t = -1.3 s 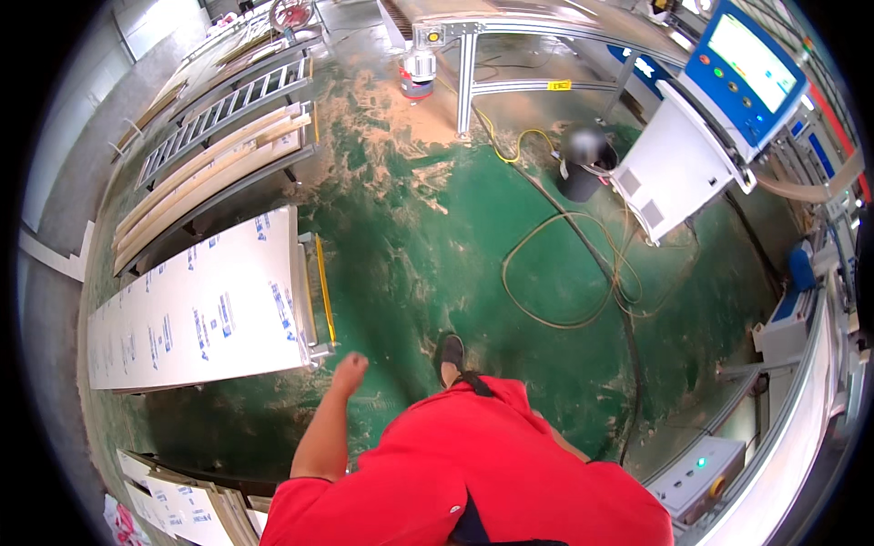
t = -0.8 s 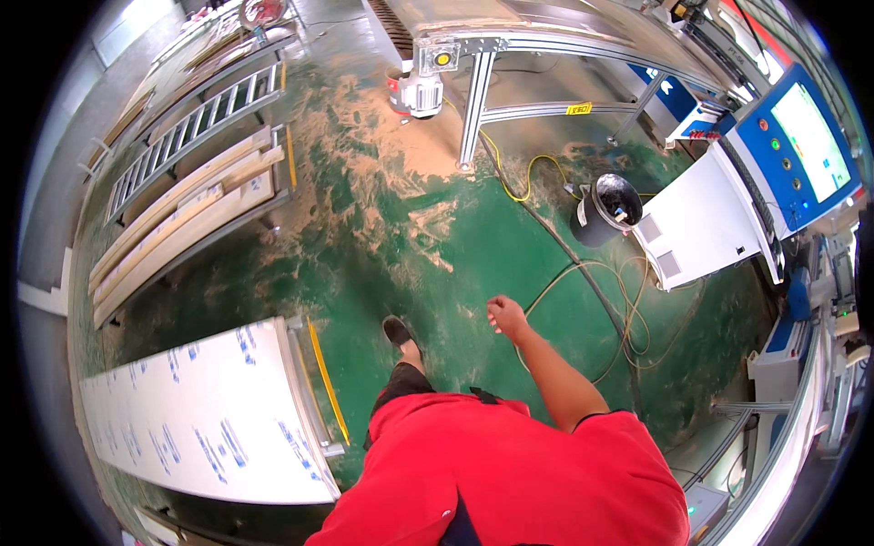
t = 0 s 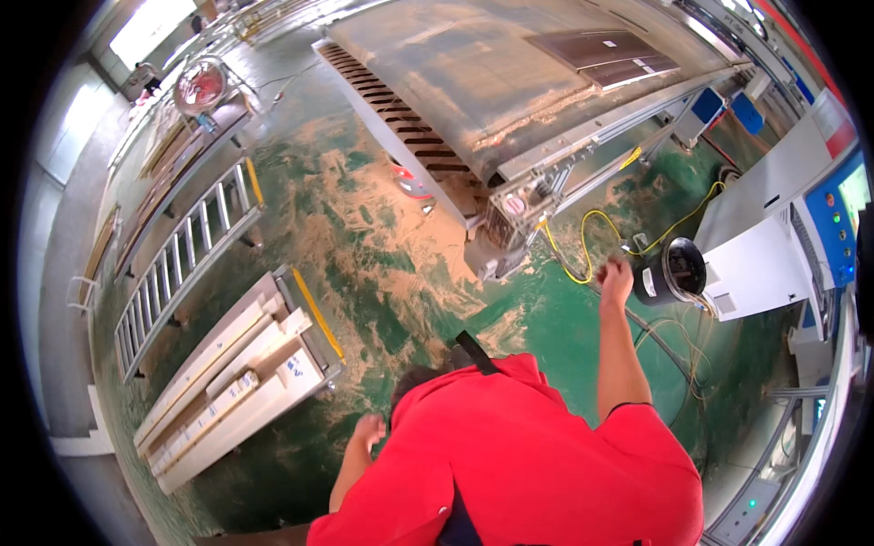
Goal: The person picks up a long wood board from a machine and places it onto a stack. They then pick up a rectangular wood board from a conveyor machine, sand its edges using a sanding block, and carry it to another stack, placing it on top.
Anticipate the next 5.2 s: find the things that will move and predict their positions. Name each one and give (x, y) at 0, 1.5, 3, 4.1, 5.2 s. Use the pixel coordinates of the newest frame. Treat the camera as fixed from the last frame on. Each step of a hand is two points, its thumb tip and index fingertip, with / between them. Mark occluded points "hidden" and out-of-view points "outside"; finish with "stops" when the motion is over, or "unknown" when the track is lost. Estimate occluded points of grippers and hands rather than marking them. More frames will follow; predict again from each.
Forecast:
wide brown wood panel: (584, 49) (590, 46) (466, 81) stops
narrow brown wood strip: (642, 70) (624, 58) (499, 68) (499, 88) (494, 108)
narrow brown wood strip: (623, 64) (617, 58) (487, 118) stops
left hand: (380, 419)/(377, 419) (528, 35)/(526, 37) (357, 92)/(365, 89) (372, 114)/(377, 117) (365, 118)/(375, 106)
right hand: (609, 263)/(606, 262) (599, 86)/(617, 91) (438, 121)/(460, 111) (440, 129)/(463, 124) (425, 202)/(444, 196)

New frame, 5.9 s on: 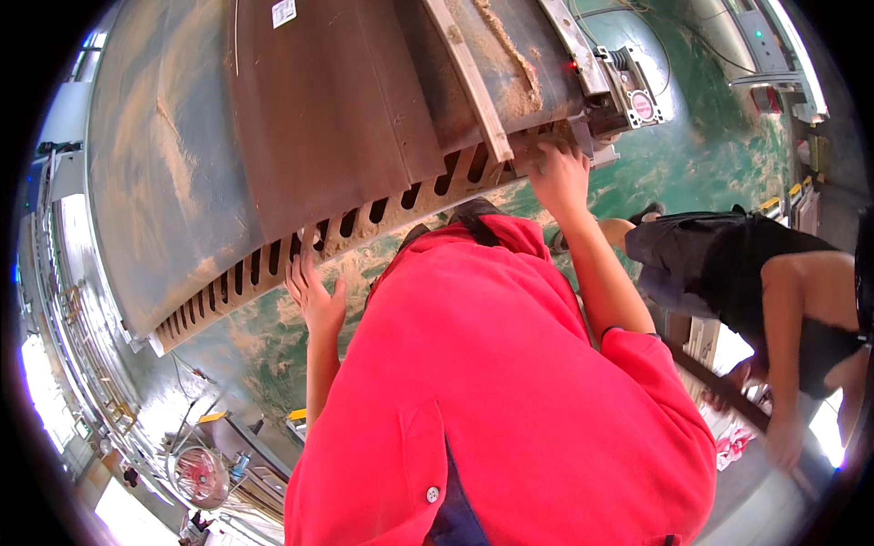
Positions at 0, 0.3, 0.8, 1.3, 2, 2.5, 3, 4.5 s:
narrow brown wood strip: (464, 68) (464, 68) (464, 68) (464, 68) (464, 68) (464, 68) (439, 21) (453, 40)
blue sanding block with sandpaper: hidden hidden hidden (556, 131) (493, 98) (435, 30) outside (472, 78)
left hand: (339, 278)/(307, 254) (346, 259)/(329, 244) (394, 187)/(397, 172) (391, 170)/(394, 156) (453, 108)/(460, 103) (448, 86)/(443, 84) (522, 157)/(467, 126) (465, 192)/(469, 179)
right hand: (530, 168)/(541, 150) (523, 172)/(536, 128) (535, 160)/(532, 148) (598, 137)/(559, 98) (575, 97)/(559, 21) (483, 5)/outside outside (520, 90)/(488, 78)

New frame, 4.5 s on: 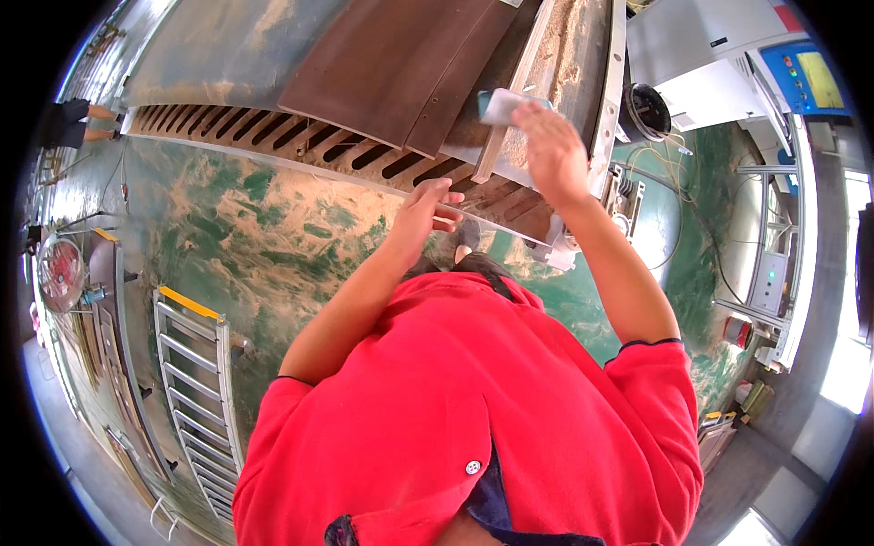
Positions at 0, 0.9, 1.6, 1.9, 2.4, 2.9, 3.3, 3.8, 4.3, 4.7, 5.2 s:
narrow brown wood strip: (520, 75) (551, 54) (524, 142) (517, 156) (515, 148) (511, 142) (511, 138) (504, 144) (489, 144) (487, 144) (502, 138)
blue sanding block with sandpaper: (511, 108) (536, 31) (513, 65) (548, 27) (522, 49) (534, 35) (521, 46) (519, 31) (524, 1) outside (510, 91)
left hand: (440, 187)/(449, 185) (470, 189)/(473, 189) (431, 326)/(435, 310) (423, 342)/(428, 325) (420, 347)/(426, 330) (418, 349)/(424, 330) (422, 349)/(425, 331) (414, 346)/(421, 330) (395, 344)/(416, 335) (395, 344)/(415, 336) (415, 350)/(419, 335)
right hand: (536, 140)/(521, 116) (547, 51)/(540, 32) (531, 82)/(522, 59) (574, 42)/(559, 27) (547, 64)/(527, 47) (554, 56)/(541, 33) (541, 71)/(527, 48) (543, 46)/(529, 26) (544, 14)/(538, 3) (540, 7)/outside (536, 105)/(516, 81)

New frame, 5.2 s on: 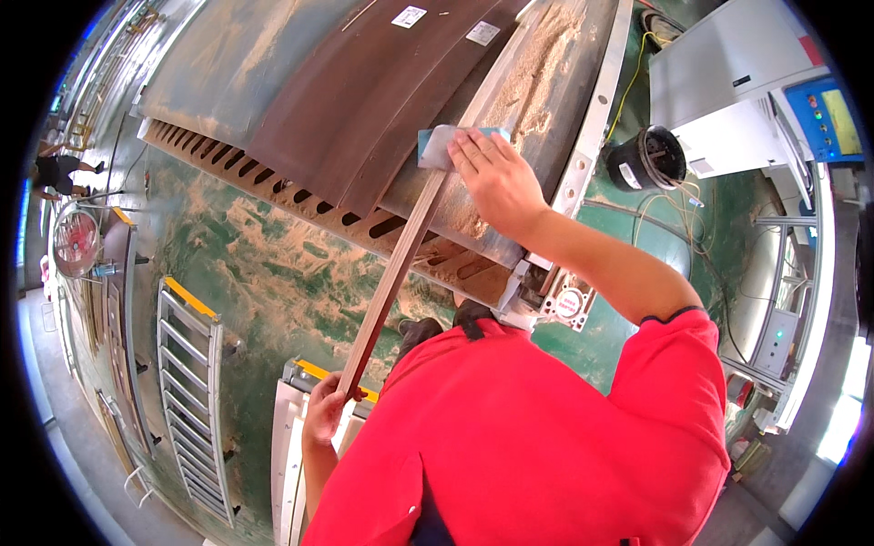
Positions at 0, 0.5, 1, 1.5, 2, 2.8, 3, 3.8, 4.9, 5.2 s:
narrow brown wood strip: (426, 205) (437, 208) (434, 204) (418, 209) (382, 254) (388, 241) (387, 242) (421, 231) (456, 72) (460, 65)
blue sanding block with sandpaper: (453, 147) (525, 32) (402, 248) (389, 256) (407, 308) (478, 256) stops
left hand: (340, 393)/(352, 378) (335, 421)/(341, 402) (331, 409)/(337, 391) (332, 382)/(342, 367) (322, 364)/(343, 360) (321, 360)/(343, 363) (319, 361)/(341, 361) (353, 369)/(328, 350) (380, 216)/(352, 188) (380, 212)/(354, 184)
right hand: (480, 164)/(460, 136) (539, 48)/(534, 28) (428, 267)/(404, 244) (401, 302)/(374, 280) (415, 349)/(394, 332) (386, 289)/(384, 286) (386, 290)/(382, 289) (410, 261)/(418, 254) (447, 111)/(468, 104) (435, 108)/(462, 93)

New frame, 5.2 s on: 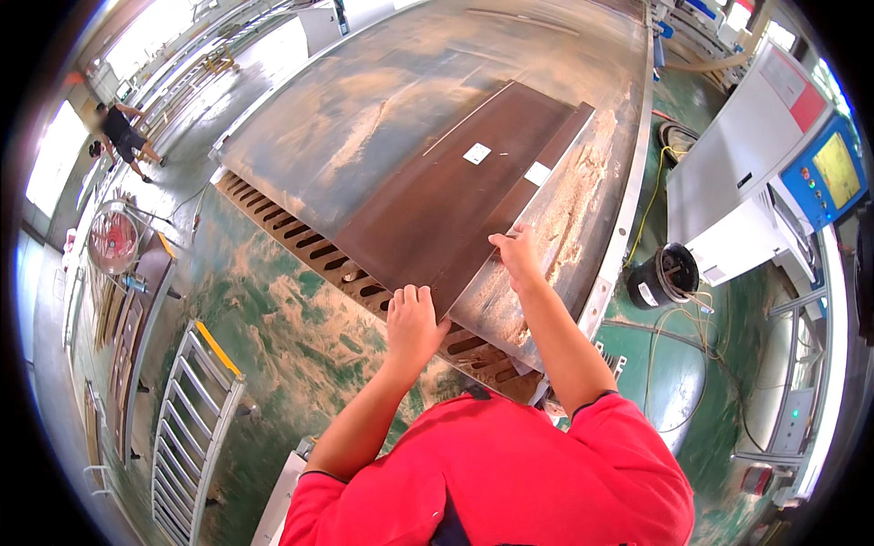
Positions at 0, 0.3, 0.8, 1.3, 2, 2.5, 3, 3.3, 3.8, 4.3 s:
wide brown wood panel: (448, 184) (448, 184) (448, 184) (448, 184) (448, 184) (448, 184) (448, 184) (444, 179) (430, 164) (361, 171)
narrow brown wood strip: (516, 205) (517, 201) (514, 209) (510, 257) (473, 260) (316, 369) (291, 489) (300, 505) (255, 469) (226, 423)
narrow brown wood strip: (504, 205) (504, 205) (506, 208) (503, 257) (500, 247) (381, 306) (321, 455) (322, 488) (273, 460) (235, 421)
left hand: (445, 316)/(427, 291) (435, 300)/(404, 286) (437, 316)/(441, 313) (431, 384)/(422, 363) (461, 333)/(435, 313) (331, 403)/(306, 388) (314, 506)/(303, 504) (321, 514)/(317, 518) (271, 473)/(274, 480) (243, 439)/(248, 445)
right hand: (493, 237)/(513, 225) (494, 233)/(513, 223) (498, 239)/(512, 232) (487, 292)/(487, 284) (418, 368)/(427, 345) (411, 344)/(408, 336) (444, 241)/(445, 254) (452, 235)/(449, 242) (435, 203)/(432, 197) (343, 218)/(352, 202)

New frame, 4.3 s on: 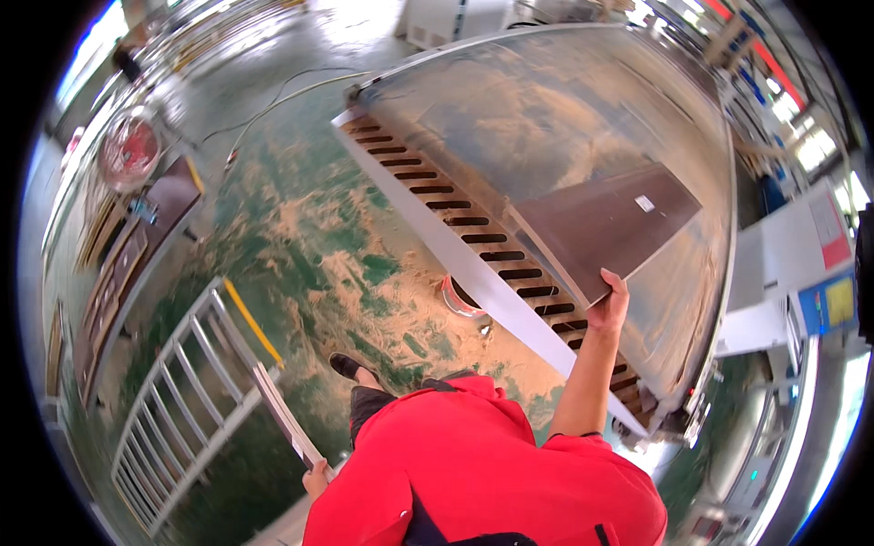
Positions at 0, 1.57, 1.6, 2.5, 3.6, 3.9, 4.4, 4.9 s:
wide brown wood panel: (608, 225) (243, 84) (236, 87) (158, 179) (140, 191) (148, 203) (148, 208) (146, 216)
narrow brown wood strip: (294, 437) (211, 341) (211, 342) (172, 300) (98, 314) (89, 314) (86, 315) (88, 306)
narrow brown wood strip: (300, 433) (210, 331) (211, 332) (178, 296) (98, 307) (88, 306) stops
left hand: (321, 460)/(322, 465) (234, 351)/(241, 362) (233, 349)/(241, 361) (178, 288)/(185, 295) (99, 306)/(103, 314) (91, 308)/(94, 315) (88, 309)/(90, 317) (87, 300)/(89, 307)
right hand: (604, 273)/(603, 256) (250, 86)/(250, 84) (245, 87)/(243, 87) (160, 148)/(161, 158) (132, 184)/(133, 187) (142, 206)/(143, 208) (139, 211)/(142, 215) (131, 225)/(134, 234)

